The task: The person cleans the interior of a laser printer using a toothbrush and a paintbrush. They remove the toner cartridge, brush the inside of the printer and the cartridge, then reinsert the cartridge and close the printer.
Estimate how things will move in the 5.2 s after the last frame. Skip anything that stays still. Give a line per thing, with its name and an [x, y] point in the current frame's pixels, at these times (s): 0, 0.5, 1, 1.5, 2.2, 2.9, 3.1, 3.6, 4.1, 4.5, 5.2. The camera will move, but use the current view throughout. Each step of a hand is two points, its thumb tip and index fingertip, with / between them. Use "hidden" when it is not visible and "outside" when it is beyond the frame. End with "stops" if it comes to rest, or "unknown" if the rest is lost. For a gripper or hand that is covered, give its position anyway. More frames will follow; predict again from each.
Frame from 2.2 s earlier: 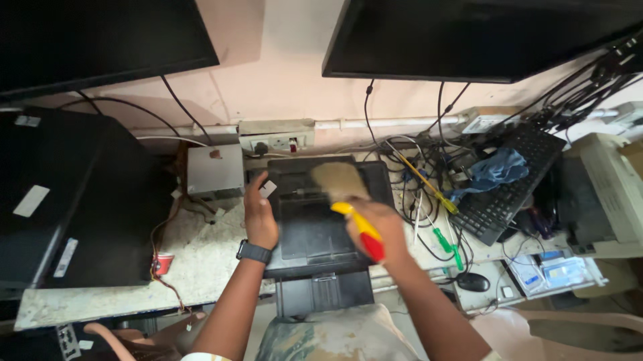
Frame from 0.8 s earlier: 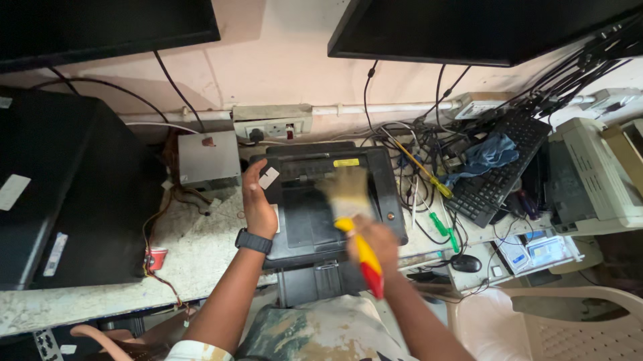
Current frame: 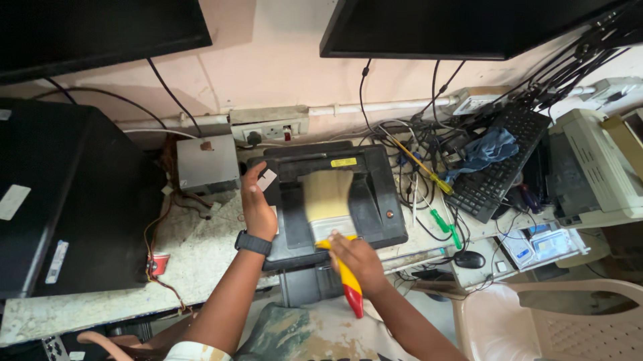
paintbrush with yellow and red handle: [333, 230] [330, 227] [388, 210] [335, 202] [338, 187] [305, 185] [312, 189] [328, 195] [335, 208] [326, 200] [356, 199]
left hand: [251, 185]/[263, 165] [252, 185]/[263, 165] [249, 185]/[260, 165] [246, 187]/[258, 166] [248, 186]/[259, 165] [293, 192]/[274, 163] [318, 206]/[299, 171] [328, 208]/[324, 185] [334, 228]/[333, 197] [337, 221]/[336, 208] [335, 221]/[344, 201]
right hand: [334, 255]/[332, 239] [331, 253]/[326, 233] [390, 228]/[394, 212] [353, 212]/[349, 200] [354, 205]/[352, 189] [303, 198]/[299, 185] [314, 203]/[311, 187] [271, 274]/[272, 258] [284, 267]/[283, 256] [313, 269]/[316, 235] [369, 241]/[372, 218]

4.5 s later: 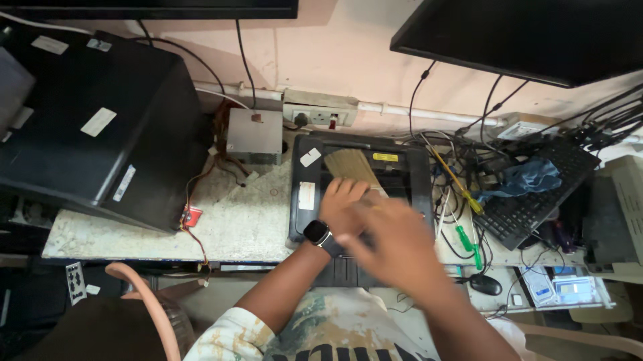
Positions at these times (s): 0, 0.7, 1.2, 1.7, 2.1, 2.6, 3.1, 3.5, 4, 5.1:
paintbrush with yellow and red handle: [368, 188] [394, 195] [366, 201] [385, 213] [404, 223] [344, 218] [409, 216] [445, 202] [427, 216] [428, 236]
left hand: [373, 210]/[375, 197] [371, 210]/[385, 193] [375, 217]/[383, 206] [371, 234]/[379, 226] [354, 270]/[352, 260] [355, 248]/[358, 252] [401, 258]/[408, 246] [297, 263]/[288, 260] [292, 276]/[304, 275] [281, 259]/[268, 247]
right hand: [348, 246]/[357, 215] [397, 238]/[404, 218] [375, 251]/[381, 227] [392, 258]/[394, 239] [415, 260]/[410, 242] [353, 263]/[355, 236] [402, 260]/[418, 231] [443, 232]/[454, 214] [422, 248]/[430, 228] [421, 264]/[426, 253]

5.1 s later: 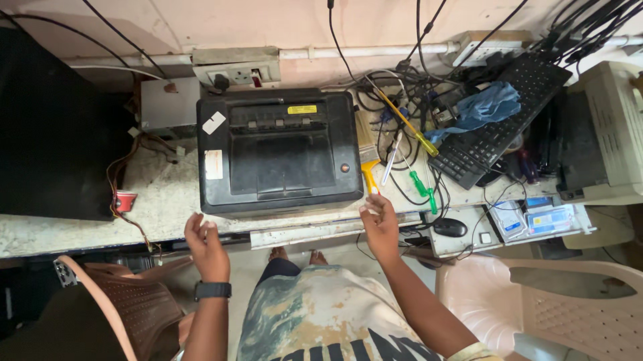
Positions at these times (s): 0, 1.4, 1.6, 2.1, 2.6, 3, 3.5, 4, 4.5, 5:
black toner cartridge: hidden hidden hidden [287, 201] [282, 203] [286, 224] [287, 243] [260, 274] [245, 277] [245, 277]
printer front cover: [283, 206] [293, 251] [296, 261] [288, 257] [280, 251] [279, 262] [266, 275] [311, 276] stops
left hand: [211, 226]/[198, 216] [239, 260]/[224, 254] [244, 274]/[231, 264] [233, 273]/[229, 265] [213, 281]/[214, 275] [229, 284]/[227, 277] [232, 291]/[229, 282] [233, 312]/[251, 278] [217, 308]/[233, 278] [225, 327]/[219, 275]
right hand: [363, 210]/[369, 198] [360, 245]/[367, 238] [360, 254]/[364, 248] [307, 223]/[313, 217] [291, 193]/[290, 195] [300, 232]/[303, 236] [320, 283]/[320, 285] [306, 325]/[297, 317] [282, 313]/[294, 280] [259, 303]/[285, 275]

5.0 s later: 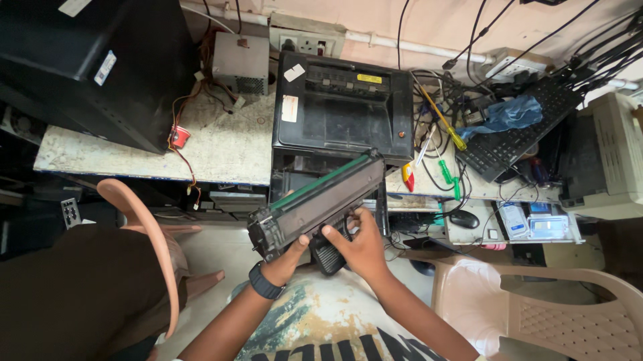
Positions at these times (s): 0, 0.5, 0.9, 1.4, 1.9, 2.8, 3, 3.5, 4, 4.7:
paintbrush with yellow and red handle: [408, 172] [408, 172] [408, 172] [409, 145] [421, 151] [366, 230] [392, 215] [351, 234] [374, 209] [472, 178]
black toner cartridge: [320, 205] [319, 208] [299, 211] [312, 212] [326, 203] [321, 149] [312, 153] [329, 149] [320, 147] [319, 139]
left hand: [305, 238]/[292, 202] [301, 234]/[312, 218] [261, 228]/[277, 209] [280, 232]/[286, 214] [297, 220]/[309, 203] [316, 179]/[313, 169] [293, 174]/[302, 161] [306, 175]/[338, 170] [302, 180]/[316, 165] [271, 159]/[296, 138]
right hand: [326, 231]/[347, 213] [342, 223]/[345, 220] [390, 211]/[391, 206] [401, 171]/[413, 165] [424, 167]/[421, 174] [391, 267]/[393, 248] [409, 255]/[416, 231] [389, 264]/[371, 251] [417, 235]/[398, 228] [486, 214]/[472, 224]

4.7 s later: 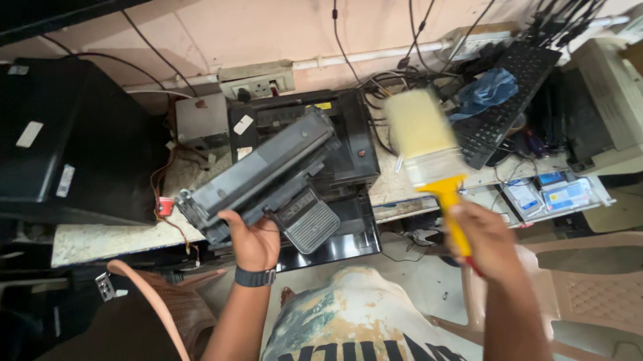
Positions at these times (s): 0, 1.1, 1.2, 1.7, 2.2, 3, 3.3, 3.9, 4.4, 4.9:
paintbrush with yellow and red handle: [436, 172] [481, 168] [451, 197] [353, 185] [330, 201] [352, 188] [388, 153] [332, 214] [318, 213] [316, 249]
black toner cartridge: [265, 178] [288, 174] [278, 179] [254, 213] [232, 238] [242, 217] [249, 211] [251, 176] [233, 206] [245, 184]
left hand: [220, 211]/[246, 183] [220, 206]/[242, 178] [216, 212]/[230, 183] [245, 256]/[236, 238] [236, 281]/[227, 263] [259, 240]/[248, 231] [254, 228]/[223, 218] [259, 206]/[250, 190] [265, 206]/[255, 196] [266, 210]/[259, 198]
right hand: [453, 209]/[445, 221] [495, 216]/[496, 187] [482, 230]/[478, 201] [385, 217]/[375, 198] [371, 213]/[356, 203] [394, 195]/[384, 186] [432, 183]/[424, 155] [382, 243]/[374, 213] [362, 250]/[360, 219] [364, 272]/[354, 241]

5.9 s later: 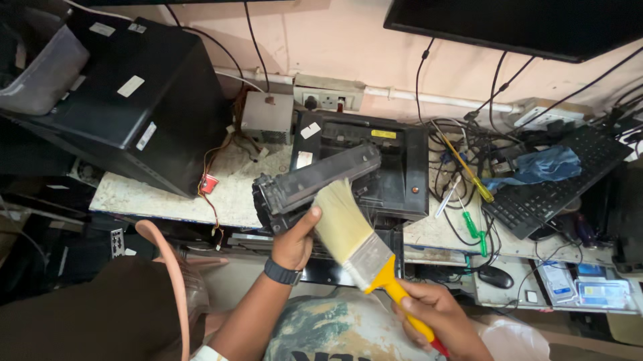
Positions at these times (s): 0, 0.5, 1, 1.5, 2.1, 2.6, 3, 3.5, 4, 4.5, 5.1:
paintbrush with yellow and red handle: [369, 263] [416, 253] [399, 268] [401, 278] [538, 258] [553, 270] [468, 333] [480, 235] [449, 176] [445, 183] [445, 183]
black toner cartridge: [318, 183] [329, 194] [340, 199] [347, 199] [375, 216] [390, 237] [404, 239] [328, 277] [345, 267] [357, 254] [348, 245]
left hand: [317, 212]/[308, 187] [327, 224]/[319, 198] [334, 236]/[330, 212] [345, 241]/[345, 218] [346, 241]/[359, 223] [380, 268]/[355, 226] [390, 278]/[370, 243] [310, 294]/[308, 277] [318, 279]/[324, 272] [333, 259]/[339, 259] [327, 246]/[334, 247]
right hand: [403, 301]/[383, 286] [444, 297]/[426, 278] [444, 297]/[422, 293] [442, 310]/[416, 299] [546, 300]/[537, 279] [551, 318]/[559, 288] outside/[491, 327] [466, 261]/[473, 249] [439, 206]/[445, 198] [418, 276]/[410, 279] [357, 289]/[351, 277]

